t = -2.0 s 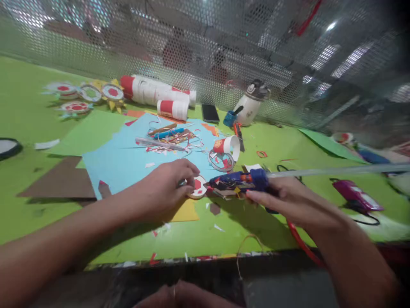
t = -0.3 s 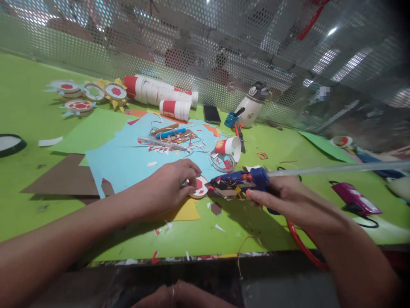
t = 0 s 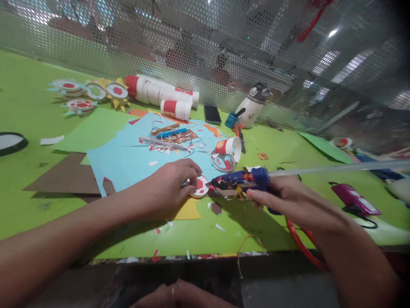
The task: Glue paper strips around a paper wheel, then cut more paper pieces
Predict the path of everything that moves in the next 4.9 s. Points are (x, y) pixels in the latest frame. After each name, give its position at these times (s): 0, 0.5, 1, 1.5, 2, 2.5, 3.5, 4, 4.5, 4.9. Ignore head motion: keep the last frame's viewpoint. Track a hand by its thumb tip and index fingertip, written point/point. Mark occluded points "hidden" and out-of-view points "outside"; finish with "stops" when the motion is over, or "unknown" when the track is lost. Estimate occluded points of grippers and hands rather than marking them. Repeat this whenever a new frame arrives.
blue hot glue gun: (249, 180) (251, 183) (285, 181) (266, 166) (261, 174) (267, 177) stops
left hand: (192, 186)/(195, 194) (194, 186)/(194, 195) (194, 185)/(193, 192) (196, 181)/(194, 188) (201, 183)/(199, 186) (207, 184)/(203, 188) (209, 189)/(206, 191) (210, 191)/(207, 195) (206, 196)/(204, 167) (205, 193)/(208, 164)
right hand: (246, 193)/(247, 201) (249, 195)/(255, 208) (288, 199)/(279, 208) (271, 172)/(266, 162) (268, 180)/(263, 169) (217, 183)/(212, 189) (208, 188)/(207, 192) (204, 187)/(209, 194) (216, 184)/(218, 189) (213, 182)/(216, 189)

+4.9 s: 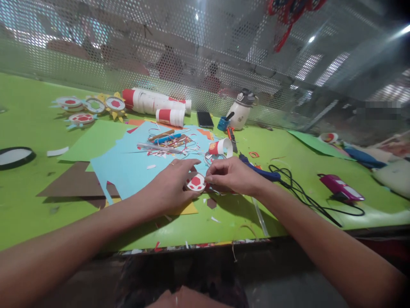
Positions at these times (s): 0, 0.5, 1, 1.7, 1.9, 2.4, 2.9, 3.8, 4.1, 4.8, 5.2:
left hand: (200, 190)/(201, 164) (201, 189)/(203, 164) (199, 190)/(202, 167) (198, 191)/(201, 168) (198, 189)/(201, 167) (197, 191)/(200, 169) (196, 190)/(201, 170) (199, 190)/(200, 172) (198, 190)/(200, 174) (196, 190)/(201, 175) (196, 191)/(200, 171)
right hand: (206, 179)/(209, 185) (205, 182)/(207, 187) (204, 182)/(205, 187) (205, 183)/(206, 186) (206, 182)/(206, 186) (205, 183)/(206, 188) (205, 182)/(206, 187) (208, 178)/(206, 184) (211, 181)/(201, 188) (211, 182)/(202, 187) (215, 179)/(205, 180)

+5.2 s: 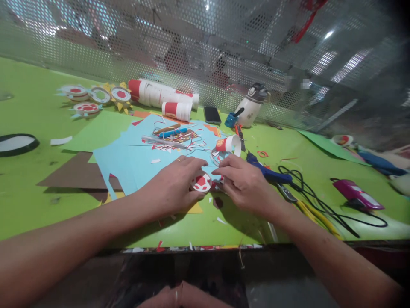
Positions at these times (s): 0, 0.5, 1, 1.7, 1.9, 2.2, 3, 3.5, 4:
cut red and white paper cup: (229, 145) (229, 145) (229, 145) (229, 145) (229, 145) (225, 149) (239, 132) (233, 138) (225, 155)
left hand: (202, 189)/(207, 168) (204, 188)/(204, 176) (204, 189)/(203, 173) (203, 185)/(206, 168) (199, 186)/(207, 168) (196, 189)/(207, 172) (198, 190)/(206, 174) (200, 193)/(206, 182) (209, 197)/(211, 180)
right hand: (224, 178)/(213, 178) (277, 172)/(283, 178) (321, 196)/(318, 202) (243, 161)/(243, 158) (245, 140)/(244, 135) (230, 140)/(229, 136) (244, 130)/(245, 126) (236, 138)/(234, 138) (240, 153)/(234, 143)

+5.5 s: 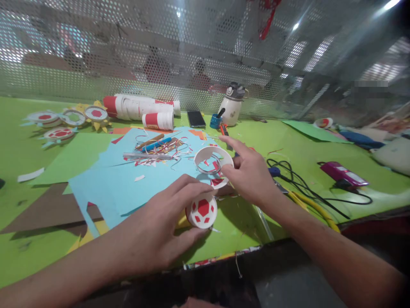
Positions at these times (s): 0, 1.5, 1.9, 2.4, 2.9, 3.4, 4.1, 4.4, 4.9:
white paper wheel with red pattern: (202, 209) (193, 188) (194, 189) (194, 190) (194, 188) (193, 181) stops
cut red and white paper cup: (213, 166) (217, 189) (217, 186) (217, 189) (221, 183) (224, 170) (219, 172) (219, 181) (224, 198)
left hand: (200, 223)/(216, 195) (194, 208)/(188, 153) (197, 207)/(193, 154) (193, 208)/(193, 157) (192, 206)/(191, 155) (190, 201)/(191, 158) (189, 199)/(189, 156) (194, 195)/(190, 158) (193, 195)/(193, 159)
right hand: (228, 167)/(219, 138) (222, 173)/(225, 185) (219, 177)/(218, 185) (219, 180)/(218, 189) (227, 175)/(229, 185) (227, 160)/(224, 171) (216, 156)/(213, 155) (210, 167)/(207, 166) (202, 175)/(202, 182)

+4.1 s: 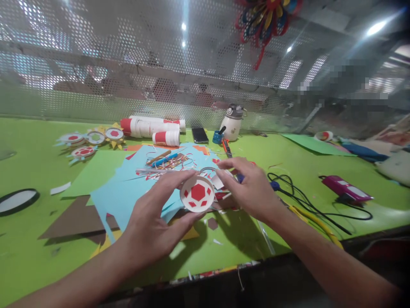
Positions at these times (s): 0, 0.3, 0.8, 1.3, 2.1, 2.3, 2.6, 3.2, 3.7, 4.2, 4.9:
cut red and white paper cup: (220, 187) (221, 195) (226, 210) (224, 212) (223, 212) (224, 213) (225, 210) (223, 213) (221, 213) (224, 207) hidden
left hand: (195, 211)/(196, 174) (199, 207)/(196, 175) (198, 207)/(199, 176) (196, 208)/(199, 177) (197, 207)/(198, 176) (197, 208)/(197, 177) (197, 208)/(196, 176) (196, 207)/(197, 177) (195, 206)/(196, 177) (196, 204)/(192, 170) (193, 201)/(190, 167)
right hand: (218, 173)/(216, 171) (213, 182)/(210, 181) (206, 189)/(206, 195) (204, 192)/(205, 196) (204, 196)/(206, 198) (204, 195)/(206, 198) (210, 190)/(209, 197) (205, 192)/(207, 198) (203, 190)/(206, 197) (209, 177)/(215, 201) (200, 121)/(207, 143)

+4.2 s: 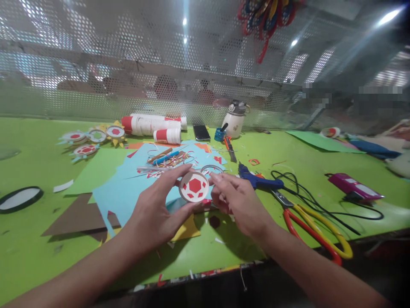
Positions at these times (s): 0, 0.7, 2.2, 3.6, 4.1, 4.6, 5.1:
cut red and white paper cup: (225, 205) hidden (217, 150) stops
left hand: (197, 202)/(192, 168) (194, 199)/(190, 165) (196, 200)/(197, 165) (195, 198)/(193, 171) (197, 199)/(194, 180) (194, 201)/(190, 187) (197, 202)/(193, 187)
right hand: (210, 175)/(216, 199) (201, 117)/(208, 140) (203, 179)/(205, 192) (201, 188)/(199, 195) (229, 160)/(227, 167) (228, 158)/(225, 164) (223, 164)/(222, 170)

